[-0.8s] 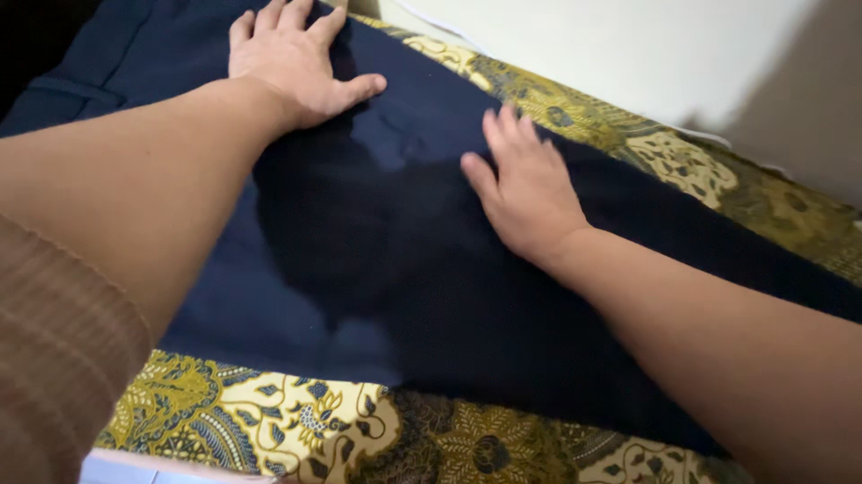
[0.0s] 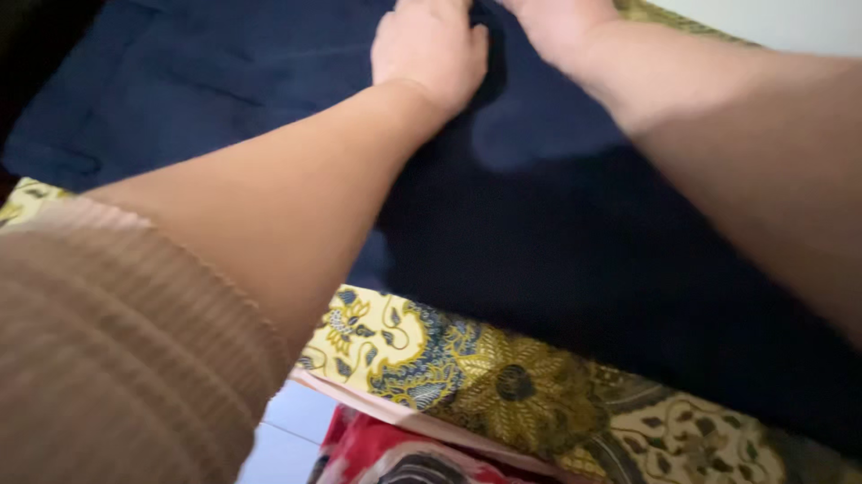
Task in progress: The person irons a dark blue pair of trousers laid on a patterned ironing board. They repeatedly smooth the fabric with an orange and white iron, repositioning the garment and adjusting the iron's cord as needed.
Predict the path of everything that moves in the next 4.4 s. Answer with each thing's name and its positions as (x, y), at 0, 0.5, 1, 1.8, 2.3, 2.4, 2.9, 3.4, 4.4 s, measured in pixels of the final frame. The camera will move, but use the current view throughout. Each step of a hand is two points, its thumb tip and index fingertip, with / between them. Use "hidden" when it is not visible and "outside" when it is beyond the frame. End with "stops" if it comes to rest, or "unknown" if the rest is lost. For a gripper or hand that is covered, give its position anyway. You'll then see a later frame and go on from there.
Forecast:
dark blue trousers: (498, 188) (498, 186) (476, 200) (465, 178) (495, 196) (503, 204) (601, 264) (814, 310) (822, 313)
left hand: (479, 27)/(460, 5) (453, 61)/(437, 23) (414, 64)/(396, 17) (505, 107)/(504, 52) (582, 267)/(561, 197) (593, 288)/(570, 220) (825, 383)/(806, 309) outside outside

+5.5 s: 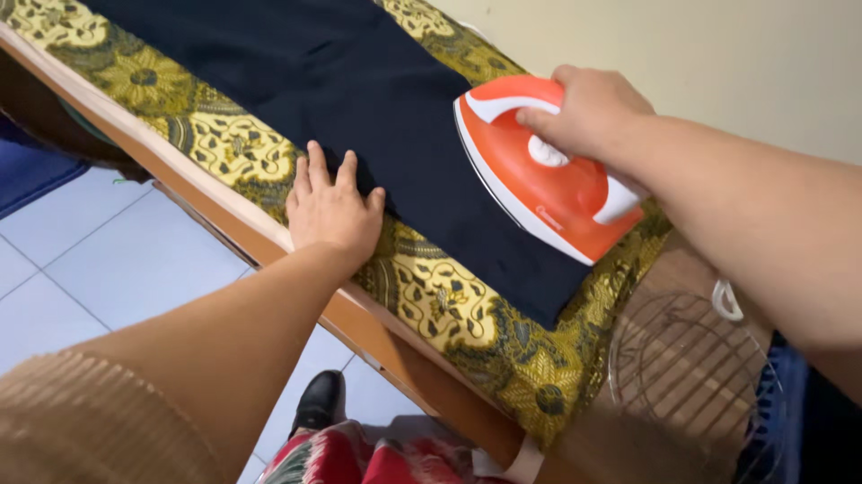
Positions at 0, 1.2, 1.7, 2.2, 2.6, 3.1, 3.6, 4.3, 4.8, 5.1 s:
dark blue trousers: (330, 74) outside outside outside outside outside outside outside (190, 2) outside
orange and white iron: (545, 168) (477, 233) (553, 224) (561, 196) (529, 199) (484, 93) (412, 105) (348, 34) (321, 128) (300, 117)
left hand: (378, 192)/(346, 151) (318, 181)/(334, 156) (305, 184)/(334, 154) (296, 186)/(322, 149) (293, 192)/(314, 149) (278, 144)/(286, 114) (289, 147)/(266, 82) (114, 48)/(81, 68) (114, 50)/(109, 57) (127, 35)/(117, 50)
right hand: (516, 128)/(550, 100) (460, 204)/(497, 185) (536, 186)/(575, 151) (548, 161)/(584, 128) (520, 169)/(541, 157) (462, 76)/(496, 46) (395, 73)/(440, 49) (343, 17)/outside (310, 121)/(332, 91) (283, 101)/(321, 80)

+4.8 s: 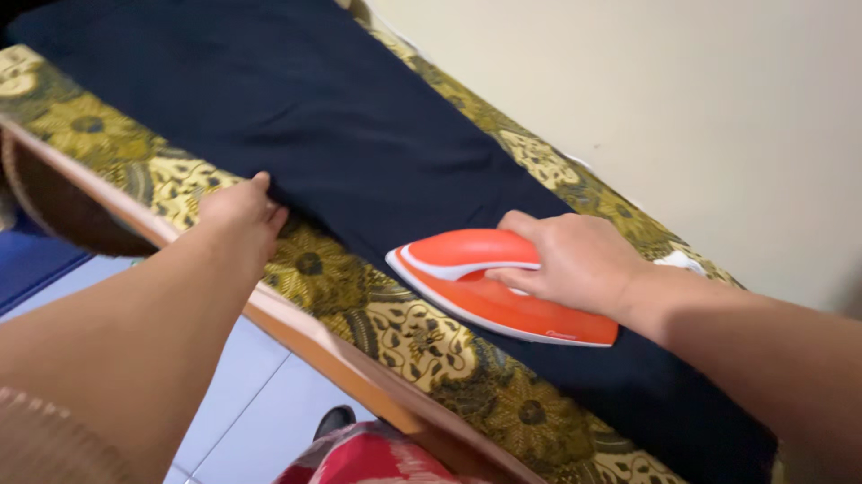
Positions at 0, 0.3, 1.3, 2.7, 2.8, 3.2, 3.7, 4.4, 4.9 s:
dark blue trousers: (357, 141) (363, 137) (360, 156) (360, 156) (360, 156) (360, 156) (360, 156) (360, 156) (379, 154)
orange and white iron: (505, 286) (484, 274) (594, 254) (605, 237) (590, 260) (616, 271) (657, 369) (544, 331) (540, 342)
left hand: (269, 174)/(261, 178) (282, 160)/(269, 172) (452, 289)/(413, 195) (444, 307)/(445, 239) (454, 335)/(459, 276) (442, 345)/(455, 288) (436, 334)/(439, 273) (382, 309)/(360, 245) (337, 260)/(315, 220)
right hand: (492, 277)/(505, 241) (464, 254)/(492, 229) (578, 212)/(608, 201) (595, 205)/(615, 184) (582, 223)/(605, 195) (604, 234)/(625, 214) (663, 360)/(662, 316) (538, 322)/(547, 279) (531, 336)/(538, 289)

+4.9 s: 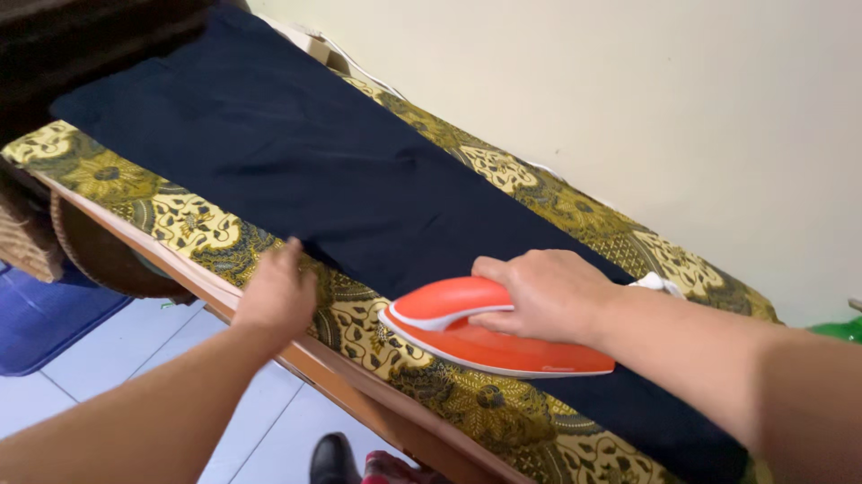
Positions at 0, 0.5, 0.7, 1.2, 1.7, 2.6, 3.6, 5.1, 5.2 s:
dark blue trousers: (350, 175) (330, 150) (326, 155) (274, 116) (627, 217) stops
orange and white iron: (492, 329) (440, 216) (408, 251) (328, 198) (518, 267) (607, 230) (717, 239) stops
white iron power cord: (364, 74) (364, 74) (364, 74) (364, 74) (364, 74) (364, 74) (802, 328) outside outside
left hand: (312, 270)/(292, 236) (250, 167)/(247, 186) (179, 154)/(174, 169) (160, 145)/(123, 148) (362, 227)/(367, 186) (392, 232)/(383, 205) (784, 217)/(787, 216) (609, 75)/(592, 83) (620, 48)/(605, 65)
right hand: (476, 321)/(485, 280) (441, 194)/(468, 167) (438, 259)/(453, 231) (383, 227)/(407, 197) (532, 264)/(562, 241) (571, 219)/(579, 199) (742, 284)/(724, 296) outside outside

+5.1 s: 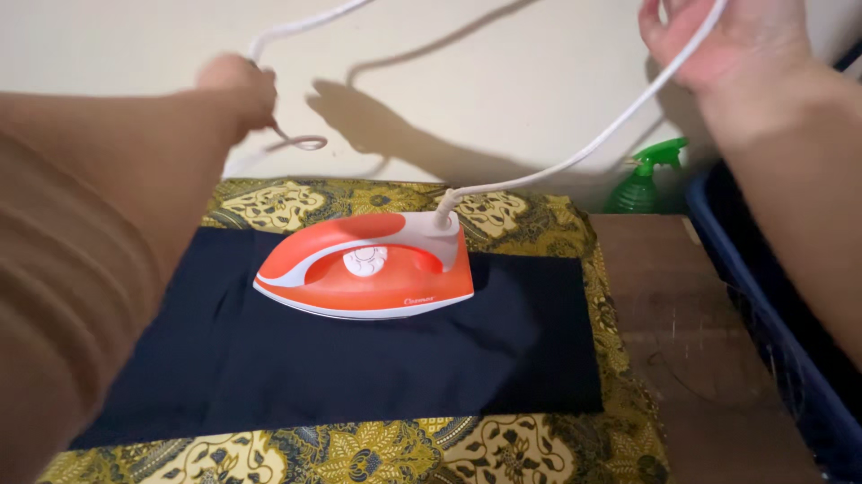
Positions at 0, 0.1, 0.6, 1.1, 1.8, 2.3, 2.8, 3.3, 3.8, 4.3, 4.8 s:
orange and white iron: (370, 266) (370, 266) (370, 266) (370, 266) (370, 266) (370, 266) (370, 266) (318, 286) (370, 339) (528, 348) (478, 370)
white iron power cord: (633, 108) (643, 142) (574, 152) (485, 142) (567, 111) (577, 110) (568, 141) (567, 143) (506, 109) (554, 95) (505, 139)
left hand: (296, 68)/(293, 81) (288, 34)/(293, 56) (404, 59)/(376, 32) (305, 38)/(301, 68) (310, 104)/(307, 103) (316, 145)/(307, 144) (495, 136)/(496, 144) (476, 129)/(481, 123) (475, 91)/(472, 90) (504, 70)/(511, 75) (441, 133)/(448, 134)
right hand: outside outside (468, 71)/(468, 61) (517, 138)/(502, 141) (570, 70)/(552, 69) (584, 153)/(575, 152) (619, 132)/(598, 127) (390, 257)/(375, 224) (420, 300)/(405, 259) (584, 280)/(551, 273) (542, 297)/(507, 299)

